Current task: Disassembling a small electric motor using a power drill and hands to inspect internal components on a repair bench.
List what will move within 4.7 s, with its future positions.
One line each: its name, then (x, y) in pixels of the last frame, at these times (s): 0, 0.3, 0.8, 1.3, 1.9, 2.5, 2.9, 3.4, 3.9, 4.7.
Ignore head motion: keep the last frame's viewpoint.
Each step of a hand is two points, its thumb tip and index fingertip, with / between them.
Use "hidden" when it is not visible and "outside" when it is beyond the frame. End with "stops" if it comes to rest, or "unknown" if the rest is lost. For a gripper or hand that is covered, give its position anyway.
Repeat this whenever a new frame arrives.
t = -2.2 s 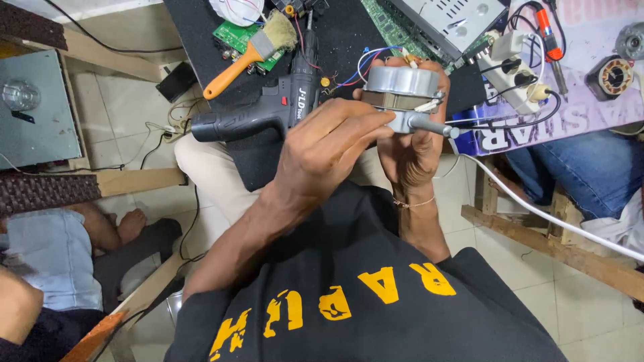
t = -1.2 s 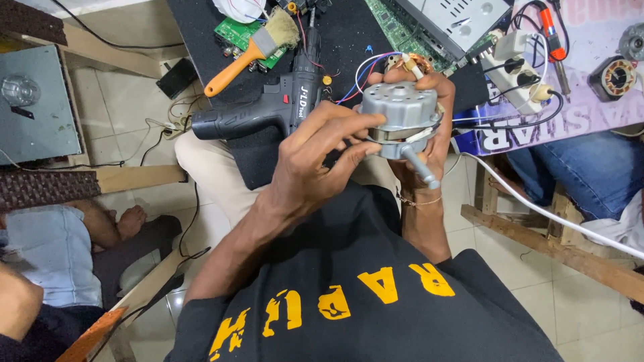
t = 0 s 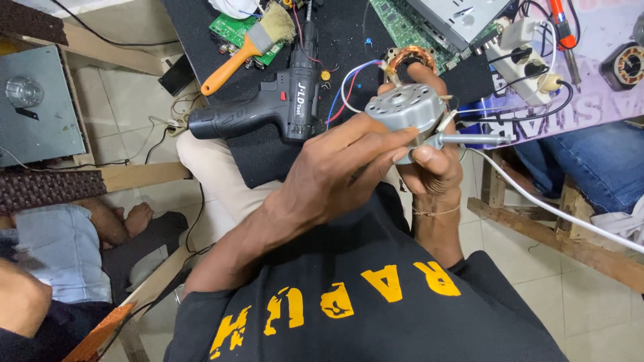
silver electric motor with wires: (409, 121) (424, 128) (430, 135) (429, 137) (421, 132) (398, 125) (386, 125) (374, 127) (374, 133) (374, 139)
left hand: (394, 152)/(412, 133) (304, 87)/(316, 73) (322, 86)/(313, 91) (333, 88)/(321, 85) (318, 78)/(324, 59) (380, 133)/(386, 123) (371, 137)/(383, 134) (360, 146)/(362, 142) (357, 146)/(358, 144) (349, 157)/(361, 149)
right hand: (420, 147)/(412, 68) (437, 160)/(440, 71) (437, 166)/(447, 85) (438, 170)/(443, 90) (428, 166)/(429, 89) (395, 162)/(406, 81) (377, 159)/(394, 85) (363, 164)/(385, 91) (365, 167)/(386, 96) (365, 173)/(385, 102)

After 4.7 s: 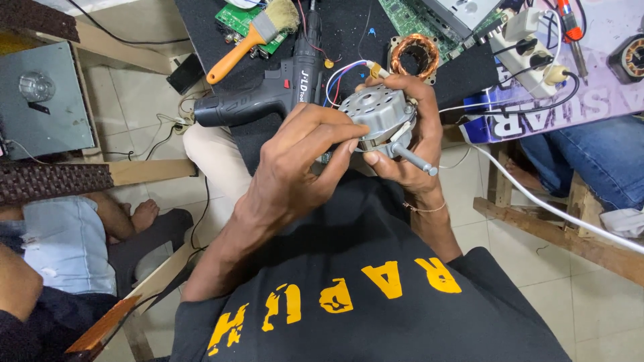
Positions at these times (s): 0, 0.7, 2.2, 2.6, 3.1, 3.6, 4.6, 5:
silver electric motor with wires: (377, 120) (372, 118) (364, 114) (367, 110) (370, 108) (369, 109) (361, 111) (359, 113)
left hand: (352, 138)/(364, 129) (353, 124)/(347, 125) (337, 125)/(337, 115) (336, 123)/(336, 113) (346, 116)/(343, 108) (339, 118)/(335, 108) (334, 121)/(325, 113) (329, 123)/(325, 119)
right hand: (368, 155)/(388, 84) (361, 152)/(382, 80) (345, 144)/(373, 80) (349, 140)/(376, 76) (351, 135)/(378, 74) (349, 139)/(379, 76) (341, 140)/(370, 79) (338, 139)/(367, 81)

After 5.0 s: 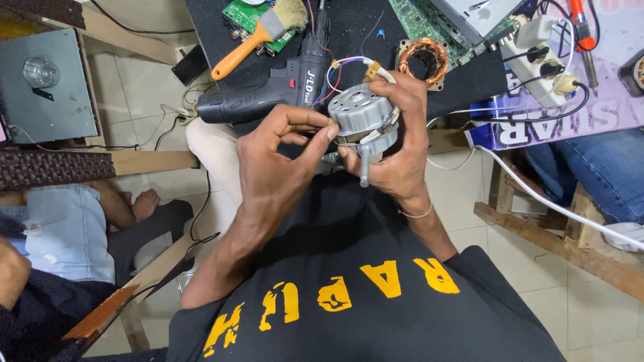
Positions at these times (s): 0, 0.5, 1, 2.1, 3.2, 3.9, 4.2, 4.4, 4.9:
left hand: (333, 127)/(328, 123) (336, 123)/(317, 111) (327, 122)/(318, 117) (327, 124)/(329, 123) (329, 124)/(315, 117) (325, 123)/(323, 120) (325, 123)/(326, 121) (325, 124)/(325, 120) (325, 125)/(312, 119)

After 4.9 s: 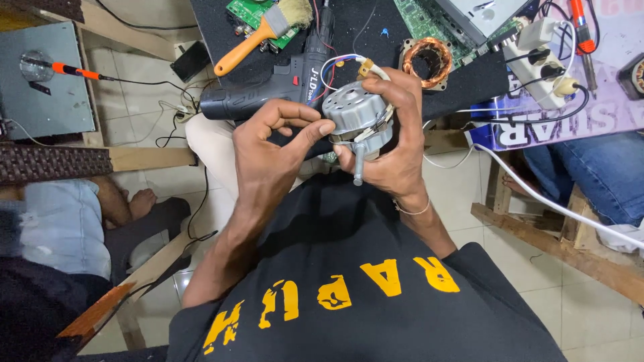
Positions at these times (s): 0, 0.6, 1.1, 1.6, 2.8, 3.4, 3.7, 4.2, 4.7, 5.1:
left hand: (330, 121)/(317, 116) (334, 125)/(332, 120) (328, 123)/(322, 118) (328, 125)/(324, 121) (318, 127)/(316, 121) (322, 126)/(320, 115) (323, 126)/(327, 121) (322, 126)/(326, 125) (320, 127)/(319, 124) (320, 126)/(319, 120)
right hand: (335, 145)/(367, 86) (339, 144)/(370, 85) (339, 144)/(370, 85) (335, 146)/(363, 87) (329, 144)/(353, 87) (335, 145)/(358, 86) (336, 142)/(361, 87) (332, 145)/(356, 87) stops

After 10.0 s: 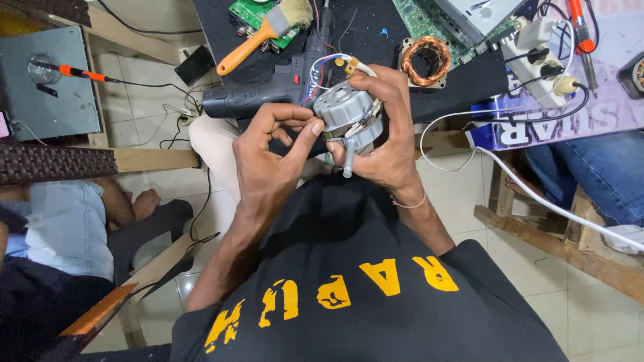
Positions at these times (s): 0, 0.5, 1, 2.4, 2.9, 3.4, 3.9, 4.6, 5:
silver electric motor with wires: (348, 115) (346, 115) (346, 115) (348, 116) (349, 114) (345, 112) (343, 110) (346, 108) (354, 102)
left hand: (317, 122)/(310, 116) (311, 126)/(308, 124) (317, 123)/(304, 113) (318, 122)/(319, 120) (318, 120)/(319, 119) (316, 118)/(314, 115) (317, 119)/(314, 114) (320, 116)/(316, 113) (327, 111)/(324, 108)
right hand: (328, 142)/(352, 83) (324, 140)/(349, 82) (325, 140)/(350, 84) (329, 143)/(353, 84) (329, 140)/(353, 82) (325, 135)/(348, 79) (325, 134)/(347, 78) (329, 132)/(349, 75) (337, 127)/(358, 71)

